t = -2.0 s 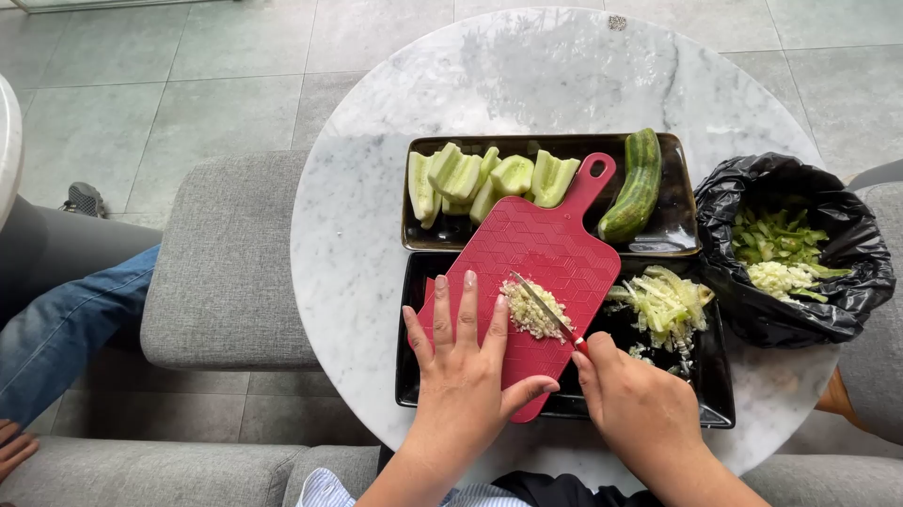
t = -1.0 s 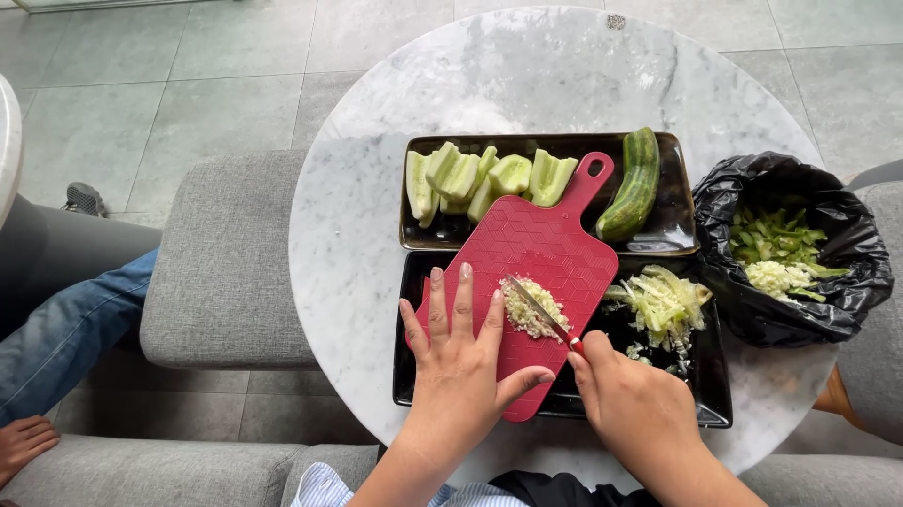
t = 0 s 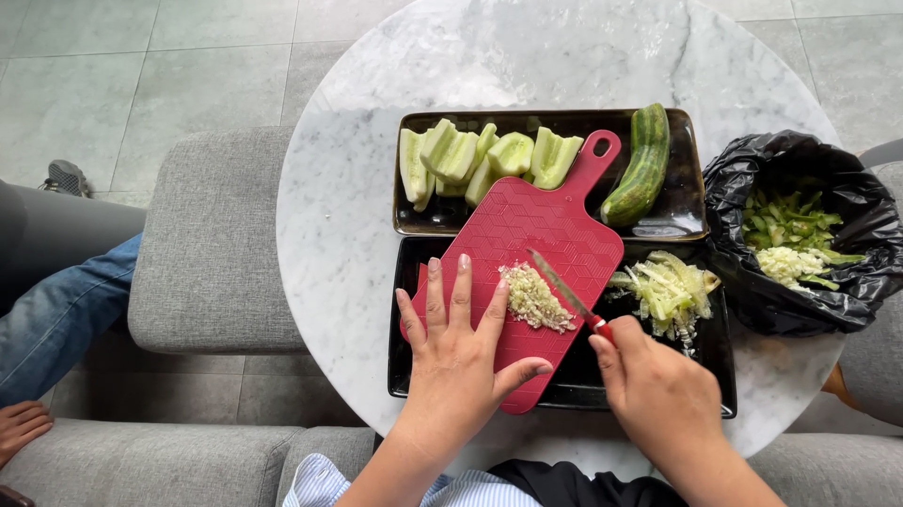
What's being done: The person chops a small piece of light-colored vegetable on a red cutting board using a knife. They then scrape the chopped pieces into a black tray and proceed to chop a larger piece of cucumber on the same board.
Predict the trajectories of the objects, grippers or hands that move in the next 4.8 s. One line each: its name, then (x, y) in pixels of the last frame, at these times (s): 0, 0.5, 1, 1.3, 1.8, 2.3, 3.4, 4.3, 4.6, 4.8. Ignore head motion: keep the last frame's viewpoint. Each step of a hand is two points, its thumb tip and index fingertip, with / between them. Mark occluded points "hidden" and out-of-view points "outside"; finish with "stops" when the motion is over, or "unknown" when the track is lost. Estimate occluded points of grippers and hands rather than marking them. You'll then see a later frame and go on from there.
small red-handled knife: (578, 306) (581, 283) (597, 302) (592, 326) (567, 324) (557, 328) (541, 334) (561, 324) (555, 329) (548, 332)
left hand: (550, 364)/(504, 279) (552, 357)/(511, 273) (558, 391)/(507, 287) (568, 404)/(499, 297) (571, 411)/(500, 298) (572, 406)/(494, 295) (571, 426)/(496, 310) (569, 398)/(490, 294) (573, 400)/(498, 294) (574, 409)/(496, 300)
right hand: (599, 345)/(620, 342) (603, 310)/(617, 304) (629, 334)/(632, 323) (603, 372)/(622, 372) (581, 360)/(599, 363) (574, 365)/(593, 367) (563, 374)/(578, 372) (579, 362)/(599, 363) (572, 368)/(591, 370) (568, 372)/(583, 365)

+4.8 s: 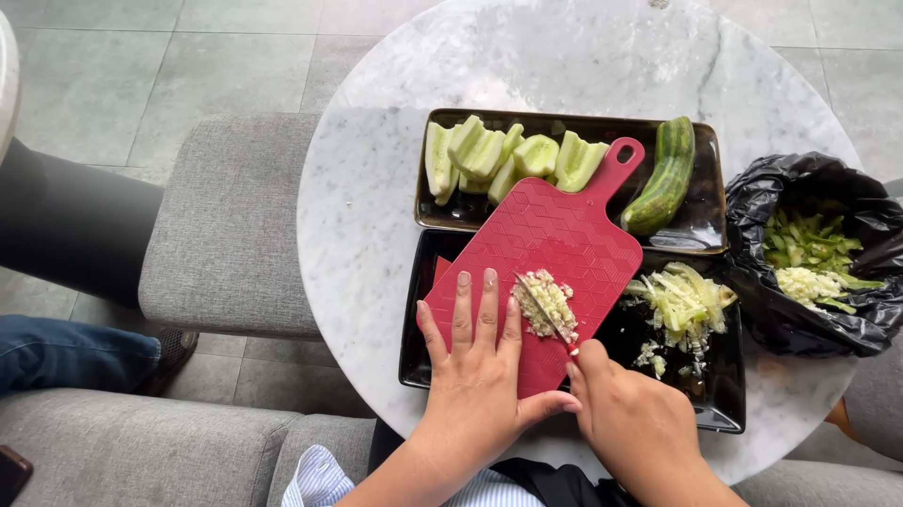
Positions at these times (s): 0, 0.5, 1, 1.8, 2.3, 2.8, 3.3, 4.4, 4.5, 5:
small red-handled knife: (557, 331) (557, 333) (565, 325) (585, 309) (583, 315) (565, 324) (581, 337) (581, 319) (576, 319) (567, 323)
left hand: (583, 405)/(511, 293) (584, 419)/(515, 304) (590, 426)/(525, 310) (592, 416)/(542, 302) (586, 427)/(532, 313) (577, 415)/(513, 306) (553, 375)/(487, 284) (582, 389)/(508, 284) (583, 392)/(511, 288) (583, 401)/(515, 294)
right hand: (575, 371)/(590, 366) (575, 370)/(587, 369) (583, 363)/(600, 364) (600, 349)/(620, 351) (598, 354)/(620, 356) (586, 362)/(603, 363) (612, 357)/(621, 347) (601, 358)/(617, 360) (592, 357)/(607, 357) (578, 363)/(598, 361)

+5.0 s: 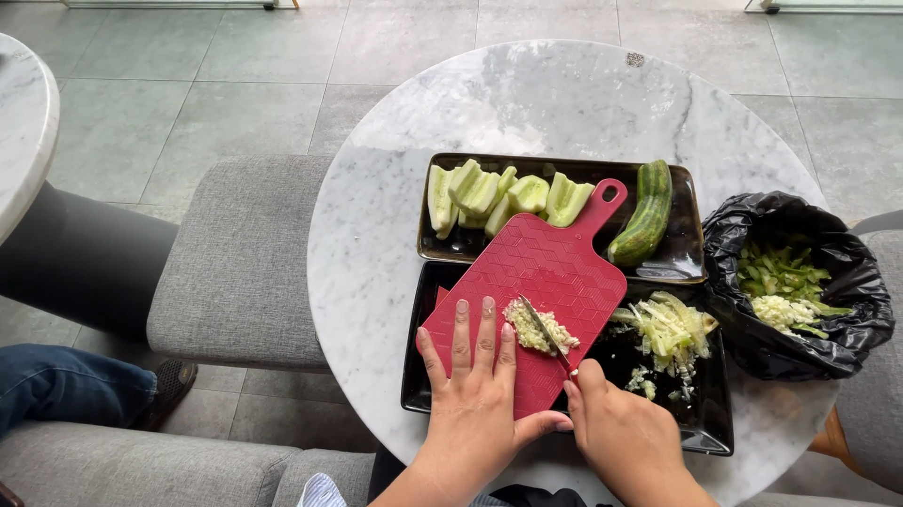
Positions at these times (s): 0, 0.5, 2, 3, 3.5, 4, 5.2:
small red-handled knife: (559, 352) (549, 354) (575, 344) (569, 320) (588, 355) (566, 358) (550, 373)
left hand: (574, 424)/(508, 322) (575, 427)/(506, 322) (576, 425)/(504, 317) (555, 391)/(499, 294) (565, 418)/(504, 303) (566, 445)/(504, 333) (566, 453)/(500, 344)
right hand: (570, 390)/(590, 389) (560, 396)/(581, 390) (588, 384)/(607, 384) (590, 350)/(602, 345) (604, 391)/(623, 395) (582, 393)/(598, 394) (571, 406)/(587, 409)

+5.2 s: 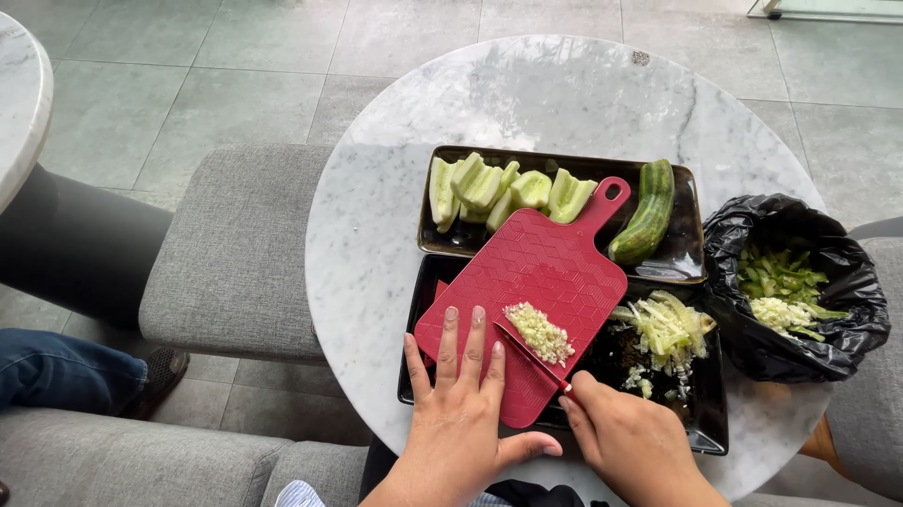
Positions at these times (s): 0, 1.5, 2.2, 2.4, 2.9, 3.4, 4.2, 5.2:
small red-handled knife: (547, 370) (561, 350) (566, 347) (569, 340) (573, 348) (571, 385) (547, 376) (585, 352)
left hand: (563, 450)/(499, 339) (576, 436)/(515, 327) (561, 420)/(497, 312) (571, 460)/(539, 344) (568, 452)/(559, 361) (518, 411)/(475, 337) (534, 410)/(481, 315) (556, 410)/(505, 309)
right hand: (568, 404)/(584, 406) (579, 385)/(600, 390) (577, 380)/(600, 384) (584, 378)/(606, 387) (581, 386)/(602, 384) (603, 403)/(611, 398) (567, 407)/(583, 409) (604, 389)/(614, 393)

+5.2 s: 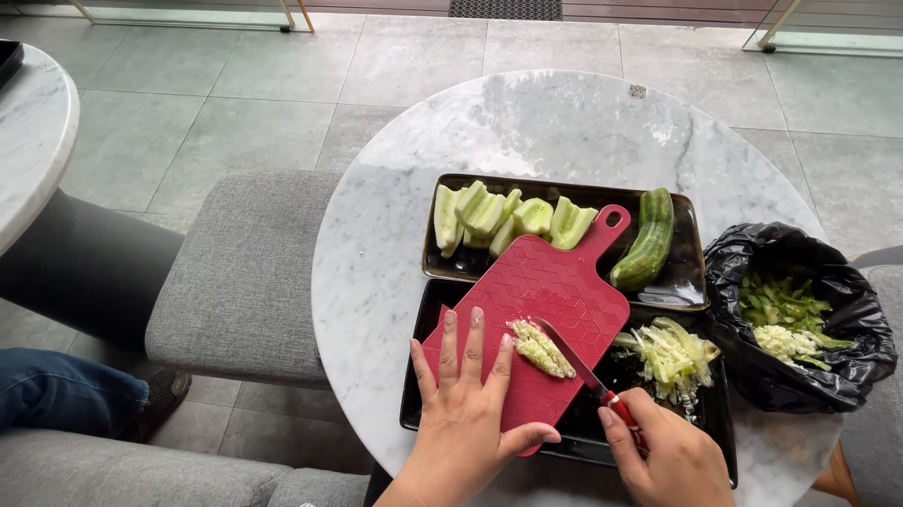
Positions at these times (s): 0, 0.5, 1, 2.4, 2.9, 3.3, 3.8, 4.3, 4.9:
small red-handled knife: (590, 379) (554, 382) (565, 376) (574, 370) (587, 360) (583, 365) (567, 384) (578, 379) (542, 376)
right hand: (610, 417)/(620, 421) (571, 422)/(589, 418) (580, 417)/(600, 419) (593, 406)/(615, 408) (602, 396)/(628, 400) (598, 401)/(621, 406) (587, 419)/(608, 419) (594, 418)/(616, 418) (564, 408)/(579, 403)

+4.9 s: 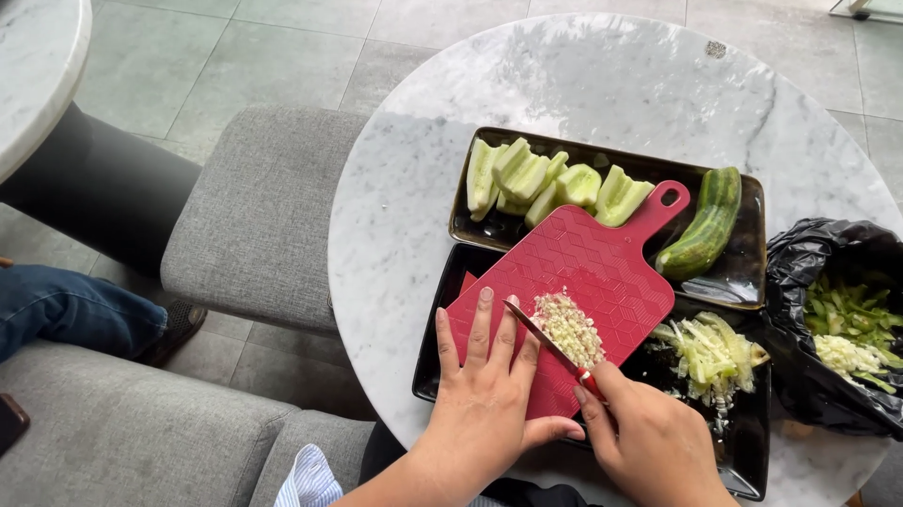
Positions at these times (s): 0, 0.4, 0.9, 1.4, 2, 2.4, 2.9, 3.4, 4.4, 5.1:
small red-handled knife: (566, 361) (633, 348) (624, 366) (609, 384) (616, 377) (612, 383) (616, 383) (649, 344) (597, 363) (588, 376)
left hand: (585, 435)/(532, 325) (587, 447)/(546, 334) (585, 405)/(548, 308) (569, 411)/(533, 307) (570, 418)/(533, 314) (569, 417)/(527, 313) (572, 420)/(520, 307) (574, 416)/(515, 313) (577, 407)/(543, 326) (573, 404)/(530, 321)
right hand: (586, 398)/(602, 394) (642, 386)/(661, 393) (628, 408)/(641, 408) (624, 421)/(634, 429) (623, 422)/(644, 429) (630, 423)/(648, 424) (641, 404)/(647, 392) (653, 398)/(669, 390) (609, 402)/(628, 403) (611, 419)/(623, 417)

